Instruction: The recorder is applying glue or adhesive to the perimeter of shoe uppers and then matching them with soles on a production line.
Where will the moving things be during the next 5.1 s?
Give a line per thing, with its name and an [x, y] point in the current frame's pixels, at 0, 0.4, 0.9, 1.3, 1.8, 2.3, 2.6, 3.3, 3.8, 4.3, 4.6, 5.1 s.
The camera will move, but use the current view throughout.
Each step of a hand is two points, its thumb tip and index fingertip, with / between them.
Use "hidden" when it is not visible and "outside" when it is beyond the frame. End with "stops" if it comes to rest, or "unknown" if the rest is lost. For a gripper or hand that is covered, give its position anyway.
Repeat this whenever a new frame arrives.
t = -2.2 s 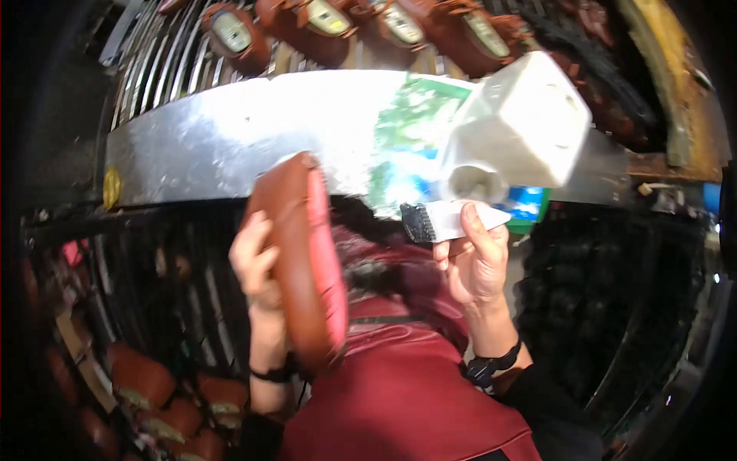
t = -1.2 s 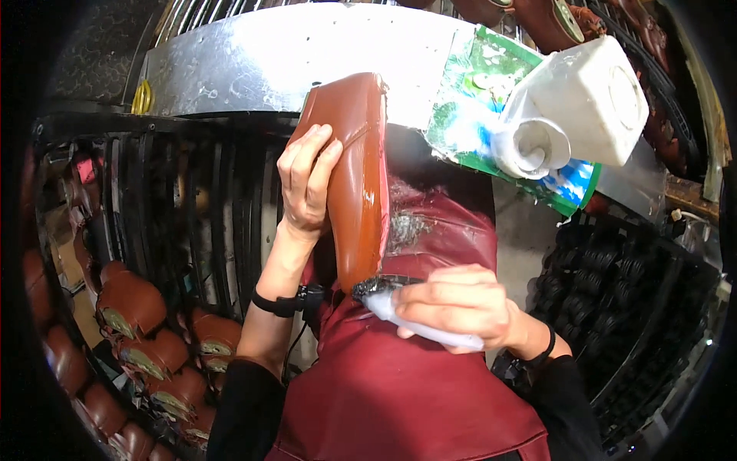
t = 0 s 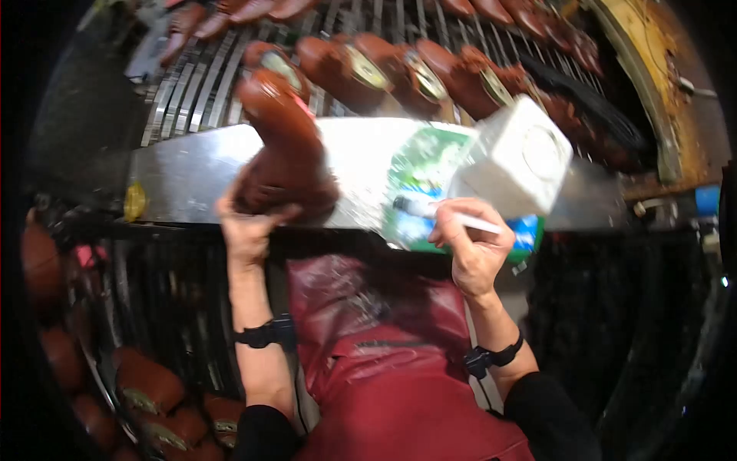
white-handled glue brush: [447, 214] [483, 234] [453, 276] [421, 372] [447, 340] [417, 206] [436, 212] [464, 212] [490, 240] [476, 236] [400, 257] [386, 228]
brown leather shoe upper: [286, 156] [339, 271] [355, 288] [345, 269] [331, 258] [339, 246] [260, 157] [262, 85] stops
brown leather shoe upper: [225, 417] [225, 417] [225, 417] [225, 417] [225, 417] [225, 417] [225, 417] [231, 399] [236, 387] [308, 301] [327, 262] [324, 272]
left hand: [290, 209]/[264, 157] [315, 300]/[305, 262] [318, 307]/[329, 269] [303, 266]/[317, 242] [286, 240]/[315, 228] [290, 234]/[311, 212] [228, 145]/[222, 132] [246, 255]/[228, 250] [227, 395]/[227, 387] [290, 260]/[291, 236] [319, 273]/[316, 268] [319, 270]/[317, 264]
right hand: [447, 213]/[447, 206] [489, 224]/[482, 227] [463, 270]/[452, 269] [411, 366]/[413, 357] [439, 351]/[431, 330] [426, 189]/[419, 187] [458, 206]/[440, 213] [490, 206]/[472, 201] [507, 236]/[501, 231] [497, 227]/[481, 228] [402, 253]/[398, 248] [382, 223]/[380, 222]

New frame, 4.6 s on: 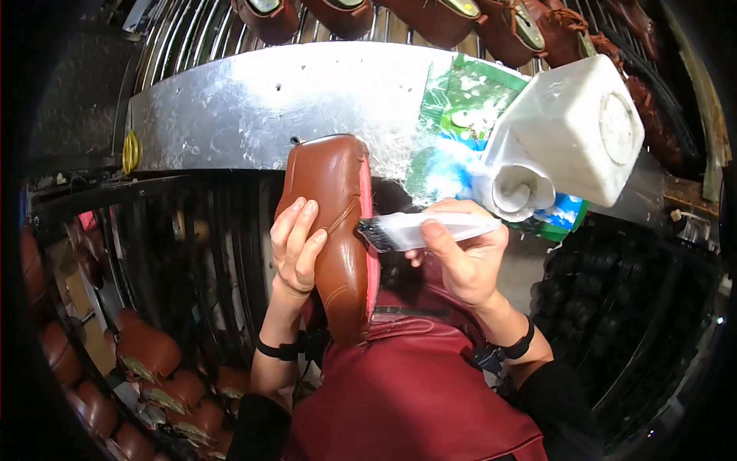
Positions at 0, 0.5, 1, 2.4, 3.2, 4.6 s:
white-handled glue brush: [426, 229] [412, 190] [433, 337] [535, 207] [441, 333] [486, 201]
brown leather shoe upper: [332, 230] [327, 245] [335, 271] [344, 183] [366, 249] [224, 62]
left hand: [325, 233]/[320, 229] [326, 230]/[322, 225] [327, 229]/[321, 212] [304, 242]/[290, 166] [316, 248]/[333, 200] [203, 53]/[197, 49]
right hand: [429, 225]/[424, 216] [408, 183]/[404, 180] [428, 348]/[422, 335] [539, 198]/[534, 193] [431, 338]/[436, 325] [515, 196]/[497, 204]

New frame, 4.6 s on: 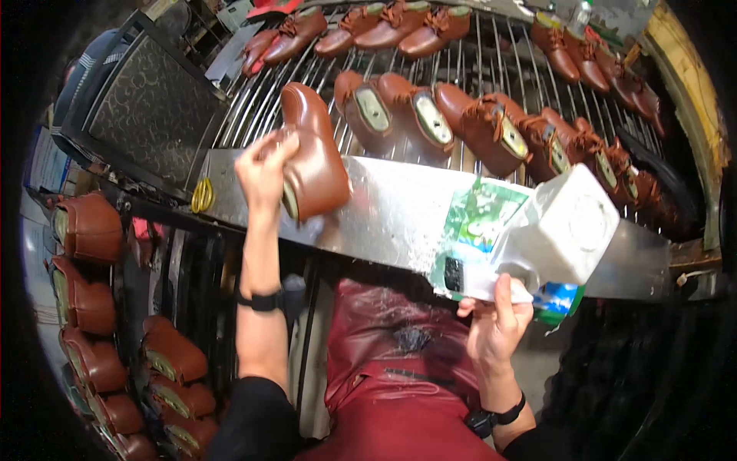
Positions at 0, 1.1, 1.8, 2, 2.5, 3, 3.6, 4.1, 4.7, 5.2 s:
white-handled glue brush: [484, 281] [517, 297] [498, 300] [439, 303] [431, 283] [448, 352] [459, 324] [495, 269] [518, 291] [448, 373]
brown leather shoe upper: [309, 156] [344, 119] stops
brown leather shoe upper: hidden [251, 392] [365, 306] [371, 297] [373, 302] [381, 309] [386, 257] [372, 193] [403, 318] [401, 317]
left hand: [293, 143]/[286, 136] [246, 397]/[241, 394] [351, 302]/[344, 291] [364, 297]/[363, 295] [366, 296]/[365, 287] [374, 289]/[372, 270] [379, 256]/[374, 205] [356, 245]/[344, 191] [372, 341]/[378, 301] [360, 314]/[383, 282]
right hand: [505, 277]/[492, 284] [535, 296]/[529, 288] [514, 295]/[501, 294] [449, 297]/[443, 293] [434, 278]/[431, 276] [444, 367]/[443, 355] [452, 349]/[459, 310] [489, 268]/[490, 260] [543, 281]/[524, 283] [457, 374]/[452, 370]

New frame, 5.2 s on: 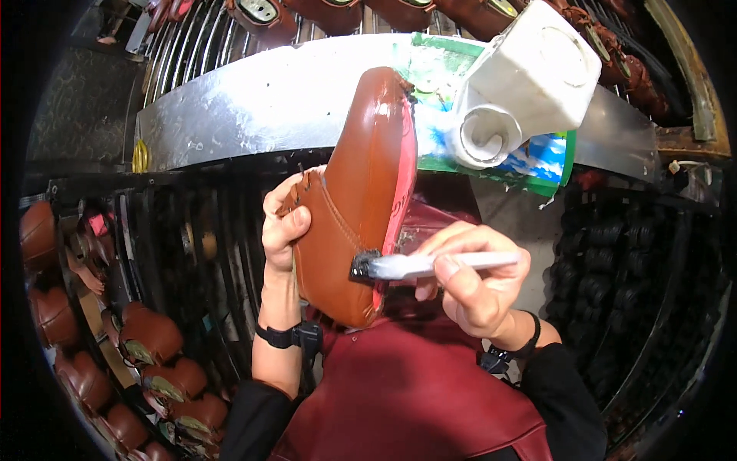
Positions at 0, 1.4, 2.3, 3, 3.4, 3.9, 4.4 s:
white-handled glue brush: [428, 264] [402, 136] [481, 111] [527, 161] [501, 155] [385, 173] [388, 154]
brown leather shoe upper: [355, 205] [321, 162] [257, 22] stops
brown leather shoe upper: hidden hidden hidden [255, 328] [248, 208] [320, 202] [323, 204]
left hand: [301, 210]/[325, 168] [266, 144]/[294, 122] [226, 213]/[208, 211] [250, 346]/[248, 332] [261, 186]/[244, 160] [315, 208]/[307, 206] [317, 204]/[311, 200]
right hand: [441, 264]/[434, 260] [426, 112]/[413, 117] [508, 104]/[489, 99] [547, 158]/[539, 149] [514, 146]/[503, 146] [385, 166]/[383, 162] [384, 149]/[383, 150]

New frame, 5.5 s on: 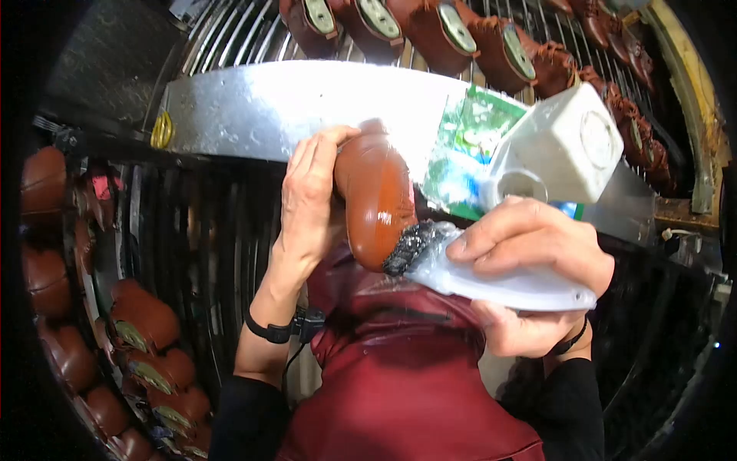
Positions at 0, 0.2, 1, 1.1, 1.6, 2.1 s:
white-handled glue brush: [489, 274] [504, 161] [531, 213] [513, 201] [442, 328] [465, 318]
brown leather shoe upper: [374, 196] [370, 127] [398, 235] [404, 238] [379, 236] [371, 220]
left hand: [361, 181]/[356, 131] [351, 163]/[357, 102] [355, 268]/[357, 216] [352, 270]/[359, 218] [339, 218]/[360, 189] [328, 181]/[352, 178]
right hand: [476, 300]/[483, 261] [490, 186]/[489, 145] [559, 203]/[537, 209] [544, 195]/[528, 197] [433, 335]/[439, 321] [460, 327]/[465, 309]

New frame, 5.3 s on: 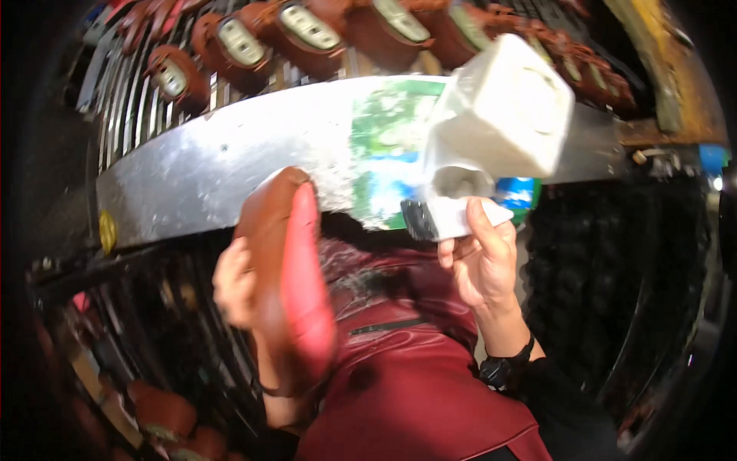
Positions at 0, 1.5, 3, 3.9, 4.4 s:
white-handled glue brush: [454, 217] [406, 346] [447, 212] [423, 353] [437, 291]
brown leather shoe upper: [286, 279] [305, 264] [342, 281] [305, 261] [299, 242]
left hand: [275, 255]/[249, 233] [289, 244]/[266, 219] [308, 315]/[304, 263] [255, 248]/[277, 225] [315, 240]/[283, 204]
right hand: [477, 200]/[459, 204] [404, 351]/[398, 339] [476, 194]/[461, 198] [418, 364]/[419, 345] [431, 296]/[393, 261]

